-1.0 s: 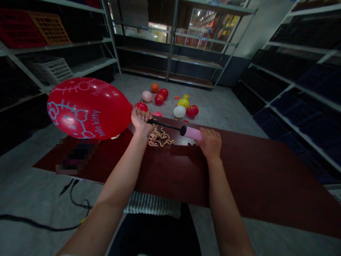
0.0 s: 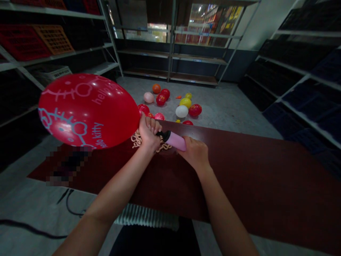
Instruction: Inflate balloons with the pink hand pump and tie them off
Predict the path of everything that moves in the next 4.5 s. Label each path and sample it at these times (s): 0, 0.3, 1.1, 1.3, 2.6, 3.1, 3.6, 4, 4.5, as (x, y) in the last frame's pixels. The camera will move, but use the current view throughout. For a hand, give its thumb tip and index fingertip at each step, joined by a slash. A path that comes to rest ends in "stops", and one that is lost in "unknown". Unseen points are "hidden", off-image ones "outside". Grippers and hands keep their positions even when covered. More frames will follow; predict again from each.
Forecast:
red Hello Kitty balloon: (89, 112) (90, 113) (75, 117) (75, 116) (119, 75) (177, 93) (187, 100) (182, 105) (182, 102)
pink hand pump: (177, 142) (180, 139) (193, 139) (188, 139) (180, 156) (176, 159) stops
left hand: (143, 111)/(147, 128) (140, 113)/(140, 125) (130, 110)/(132, 123) (131, 109)/(134, 124) (148, 108)/(148, 112) unknown
right hand: (180, 146)/(183, 141) (185, 142)/(186, 134) (198, 140)/(201, 134) (193, 141)/(196, 135) (166, 157)/(166, 148) (154, 144)/(150, 127) (171, 131)/(168, 127) (171, 133)/(168, 132) (170, 135)/(166, 133)

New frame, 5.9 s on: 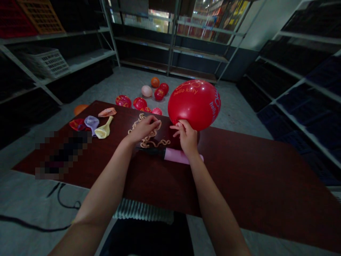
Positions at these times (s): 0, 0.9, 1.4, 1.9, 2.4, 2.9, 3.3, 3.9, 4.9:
red Hello Kitty balloon: (194, 105) (194, 103) (190, 101) (180, 103) (173, 104) (170, 104) (170, 104) (161, 101) (162, 98)
short beige tie string: (158, 126) (159, 118) (172, 118) (180, 123) (184, 120) (179, 125) (178, 125) (172, 123) (174, 124)
left hand: (161, 122)/(159, 125) (161, 115)/(162, 118) (171, 126)/(170, 119) (169, 129)/(180, 121) (175, 130)/(184, 119) (174, 127)/(177, 125) (173, 126)/(177, 126) (167, 121)/(169, 117) (175, 122)/(176, 123)
right hand: (179, 123)/(175, 123) (177, 125)/(173, 124) (174, 128)/(170, 126) (172, 128)/(167, 126) (175, 126)/(170, 124) (172, 126)/(167, 124) (175, 128)/(172, 113) (177, 124)/(174, 123) (167, 128)/(165, 129)

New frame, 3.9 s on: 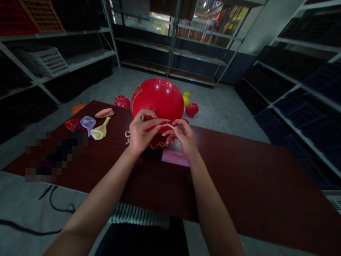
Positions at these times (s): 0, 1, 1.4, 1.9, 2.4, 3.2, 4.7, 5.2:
red Hello Kitty balloon: (158, 103) (160, 100) (169, 89) (175, 97) (175, 93) (173, 85) (166, 105) (174, 105)
short beige tie string: (169, 125) (171, 126) (170, 131) (169, 126) (168, 127) (176, 130) (162, 133) (162, 130)
left hand: (164, 123)/(166, 119) (173, 124)/(173, 125) (175, 127)/(175, 126) (162, 117)/(163, 118) (163, 116)/(162, 126) (173, 132)/(172, 130) (165, 126)/(165, 128) (168, 125)/(166, 129)
right hand: (174, 126)/(171, 126) (164, 130)/(162, 131) (166, 129)/(167, 132) (173, 125)/(171, 128) (172, 126)/(171, 129) (176, 125)/(173, 125) (174, 131)/(171, 133) (176, 132)/(169, 128)

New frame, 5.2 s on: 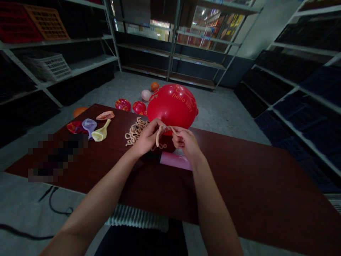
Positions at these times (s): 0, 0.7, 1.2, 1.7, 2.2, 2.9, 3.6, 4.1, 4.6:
short beige tie string: (160, 132) (161, 131) (154, 126) (161, 128) (168, 127) (179, 124) (176, 125) (168, 127) (164, 129)
left hand: (166, 127)/(165, 130) (168, 126)/(169, 130) (167, 121)/(155, 126) (170, 129)/(164, 124) (166, 123)/(168, 129) (170, 131)/(176, 123) (172, 130)/(174, 126) (165, 128)/(166, 129) (161, 130)/(164, 132)
right hand: (174, 134)/(167, 129) (164, 133)/(162, 129) (161, 131)/(160, 131) (170, 127)/(168, 128) (167, 128)/(166, 130) (172, 128)/(168, 129) (175, 130)/(173, 128) (169, 132)/(167, 128) (169, 134)/(164, 131)

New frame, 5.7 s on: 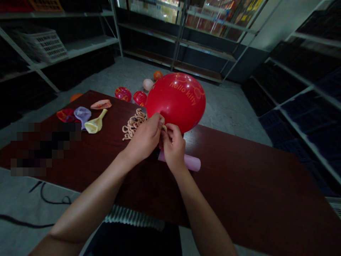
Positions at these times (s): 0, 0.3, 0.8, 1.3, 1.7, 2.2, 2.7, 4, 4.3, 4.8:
red Hello Kitty balloon: (176, 102) (178, 103) (179, 92) (185, 101) (183, 108) (193, 104) (174, 104) (167, 93) (174, 80) (180, 55)
short beige tie string: (163, 125) (166, 125) (169, 125) (159, 121) (155, 125) (165, 126) (153, 123) (147, 123) (149, 123) (150, 127)
left hand: (163, 121)/(162, 129) (163, 119)/(163, 116) (170, 122)/(171, 124) (156, 109)/(156, 117) (154, 106)/(154, 118) (168, 121)/(166, 120) (151, 109)/(143, 108) (141, 109)/(135, 111) (142, 108)/(136, 110) (147, 110)/(134, 115)
right hand: (162, 130)/(163, 127) (165, 126)/(164, 126) (171, 124)/(165, 125) (164, 127)/(159, 133) (158, 133)/(157, 144) (167, 129)/(164, 137) (161, 133)/(159, 141) (157, 135)/(159, 144) (160, 132)/(161, 142) (177, 123)/(172, 128)

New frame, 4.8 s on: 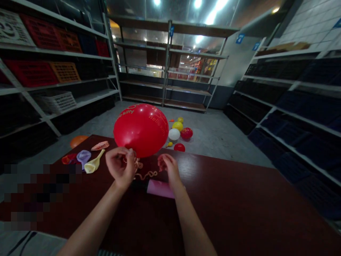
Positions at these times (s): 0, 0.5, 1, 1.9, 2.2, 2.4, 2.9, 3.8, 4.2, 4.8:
red Hello Kitty balloon: (141, 130) (193, 54) (128, 147) stops
pink hand pump: (160, 188) (160, 188) (160, 188) (161, 187) (159, 187) (157, 187) (160, 180) (164, 180) (167, 182) (162, 183)
short beige tie string: (135, 162) (160, 76) hidden hidden hidden hidden hidden hidden hidden hidden
pale yellow uninflated balloon: (93, 165) (93, 165) (93, 165) (94, 159) (96, 163) (105, 165) (137, 170) (149, 170) (150, 168) (148, 165)
left hand: (134, 151)/(124, 155) (175, 126)/(175, 117) (142, 144)/(143, 138) (102, 165)/(104, 155) (104, 166)/(98, 159) (105, 165)/(107, 163) (145, 158)/(146, 160) (139, 150)/(142, 155) (152, 159)/(162, 170) (154, 160)/(157, 164)
right hand: (161, 155)/(159, 160) (164, 154)/(160, 159) (162, 154)/(160, 160) (157, 192)/(158, 182) (156, 179)/(156, 178) (155, 176)/(151, 179) (161, 168)/(156, 168) (166, 167)/(154, 162) (170, 168)/(155, 164) (163, 171)/(153, 167)

